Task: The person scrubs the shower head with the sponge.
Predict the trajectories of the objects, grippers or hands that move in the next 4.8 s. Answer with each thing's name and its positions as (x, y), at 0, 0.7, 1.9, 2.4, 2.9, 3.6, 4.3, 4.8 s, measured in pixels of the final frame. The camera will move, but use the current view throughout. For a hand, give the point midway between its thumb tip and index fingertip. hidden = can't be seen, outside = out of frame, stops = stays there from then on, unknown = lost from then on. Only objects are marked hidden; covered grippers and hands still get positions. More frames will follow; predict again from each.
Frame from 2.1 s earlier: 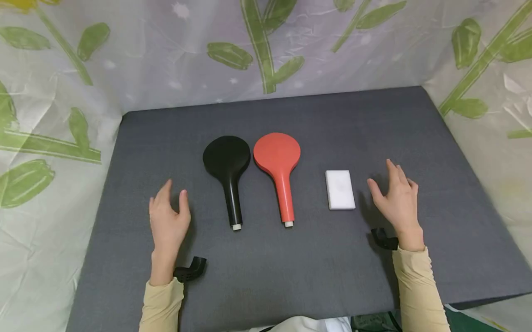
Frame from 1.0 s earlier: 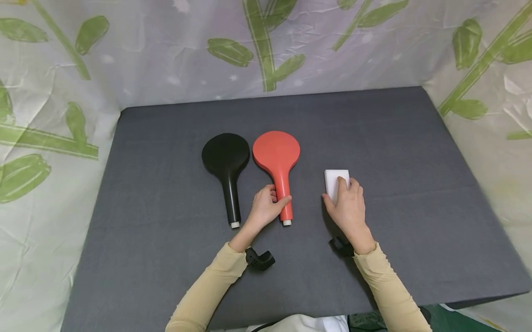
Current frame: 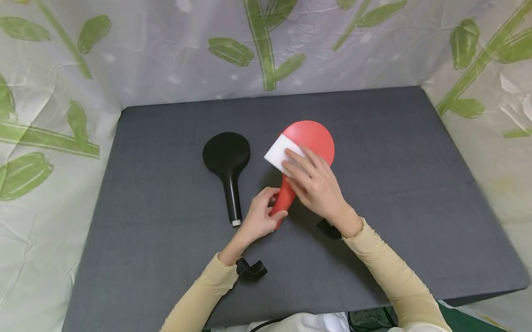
red shower head: (303, 159) (299, 160) (291, 160) (284, 155) (287, 152) (298, 167) (301, 175) (300, 168)
white sponge: (287, 156) (276, 178) (316, 132) (310, 150) (302, 168) (338, 137) (338, 136) (301, 173)
left hand: (281, 202) (278, 201) (277, 201) (275, 197) (281, 198) (274, 203) (267, 196) (271, 194)
right hand: (283, 170) (276, 188) (309, 144) (303, 163) (299, 180) (336, 139) (341, 140) (309, 164)

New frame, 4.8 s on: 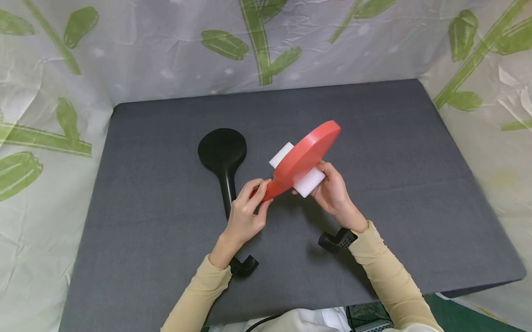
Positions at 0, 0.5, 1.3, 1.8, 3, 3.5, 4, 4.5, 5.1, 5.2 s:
red shower head: (297, 164) (296, 171) (293, 168) (299, 161) (286, 147) (283, 144) (289, 145) (287, 157) (287, 171) (287, 167)
white sponge: (298, 170) (344, 135) (309, 142) hidden (321, 146) (283, 173) (278, 165) (315, 138) (279, 144) (290, 132)
left hand: (267, 191) (259, 191) (260, 186) (258, 186) (268, 186) (269, 189) (275, 196) stops
right hand: (306, 160) (339, 136) (303, 159) unknown

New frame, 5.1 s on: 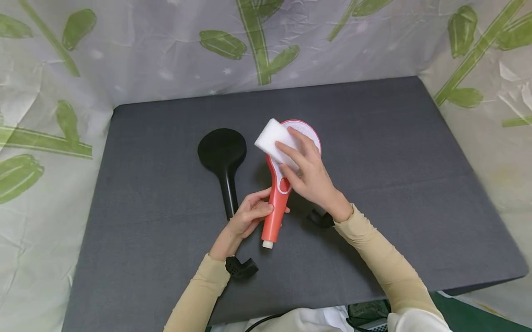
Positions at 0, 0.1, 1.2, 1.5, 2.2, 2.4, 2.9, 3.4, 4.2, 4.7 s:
red shower head: (286, 171) (286, 166) (286, 158) (277, 153) (257, 144) (267, 140) (248, 141) (267, 144) (262, 149) (240, 139)
white sponge: (278, 144) (288, 132) (307, 131) (299, 155) (281, 190) (274, 167) (277, 218) (281, 170) (286, 167) (279, 212)
left hand: (275, 198) (276, 199) (276, 194) (273, 189) (260, 180) (264, 183) (253, 177) (264, 183) (267, 182) (254, 166)
right hand: (277, 155) (285, 145) (299, 141) (293, 164) (279, 200) (271, 181) (277, 223) (275, 186) (279, 182) (275, 219)

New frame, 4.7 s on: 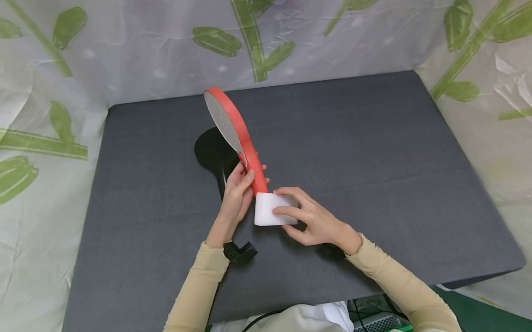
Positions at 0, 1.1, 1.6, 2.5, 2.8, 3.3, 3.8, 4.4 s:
red shower head: (236, 137) (248, 133) (245, 136) (258, 135) (253, 133) (262, 137) (258, 133) (251, 133)
white sponge: (276, 209) (274, 193) (269, 189) (274, 168) (272, 214) (282, 165) (281, 174) (277, 186)
right hand: (272, 216) (272, 201) (267, 198) (270, 180) (272, 216) (277, 178) (278, 182) (274, 190)

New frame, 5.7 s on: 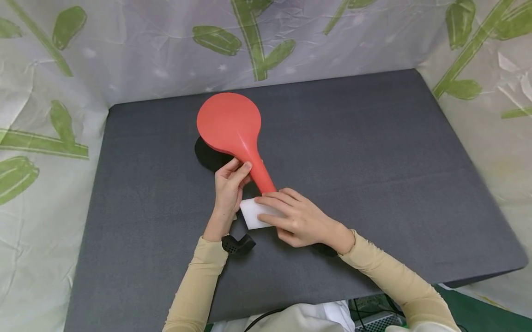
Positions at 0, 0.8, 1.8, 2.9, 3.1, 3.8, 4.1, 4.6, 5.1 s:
red shower head: (235, 135) (231, 136) (270, 142) (278, 149) stops
white sponge: (263, 212) (278, 191) (314, 188) (328, 182) (328, 182) (329, 184) (329, 184) (328, 182) (330, 179)
left hand: (246, 158) (241, 156) (270, 161) (276, 164) (274, 163) (242, 164) (212, 172) (220, 179) (224, 179)
right hand: (265, 217) (272, 194) (309, 196) (320, 183) (319, 186) (327, 180) (326, 181) (318, 185) (322, 181)

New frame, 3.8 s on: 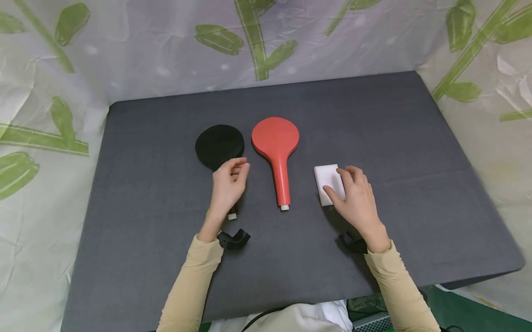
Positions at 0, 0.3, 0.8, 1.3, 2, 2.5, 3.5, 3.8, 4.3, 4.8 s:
black shower head: (221, 154) (221, 154) (225, 156) (226, 159) (264, 148) (279, 162) (279, 156) (281, 149) (286, 160) (279, 151)
white sponge: (329, 184) (329, 184) (329, 182) (330, 179) (260, 176) (312, 119) (302, 134) (265, 171) (317, 116) (265, 176)
left hand: (243, 163) (213, 170) (220, 178) (225, 178) (253, 188) (260, 196) (264, 192) (261, 188) (267, 191) (262, 186)
right hand: (327, 180) (326, 181) (319, 185) (322, 180) (260, 187) (302, 135) (294, 150) (265, 180) (307, 126) (265, 185)

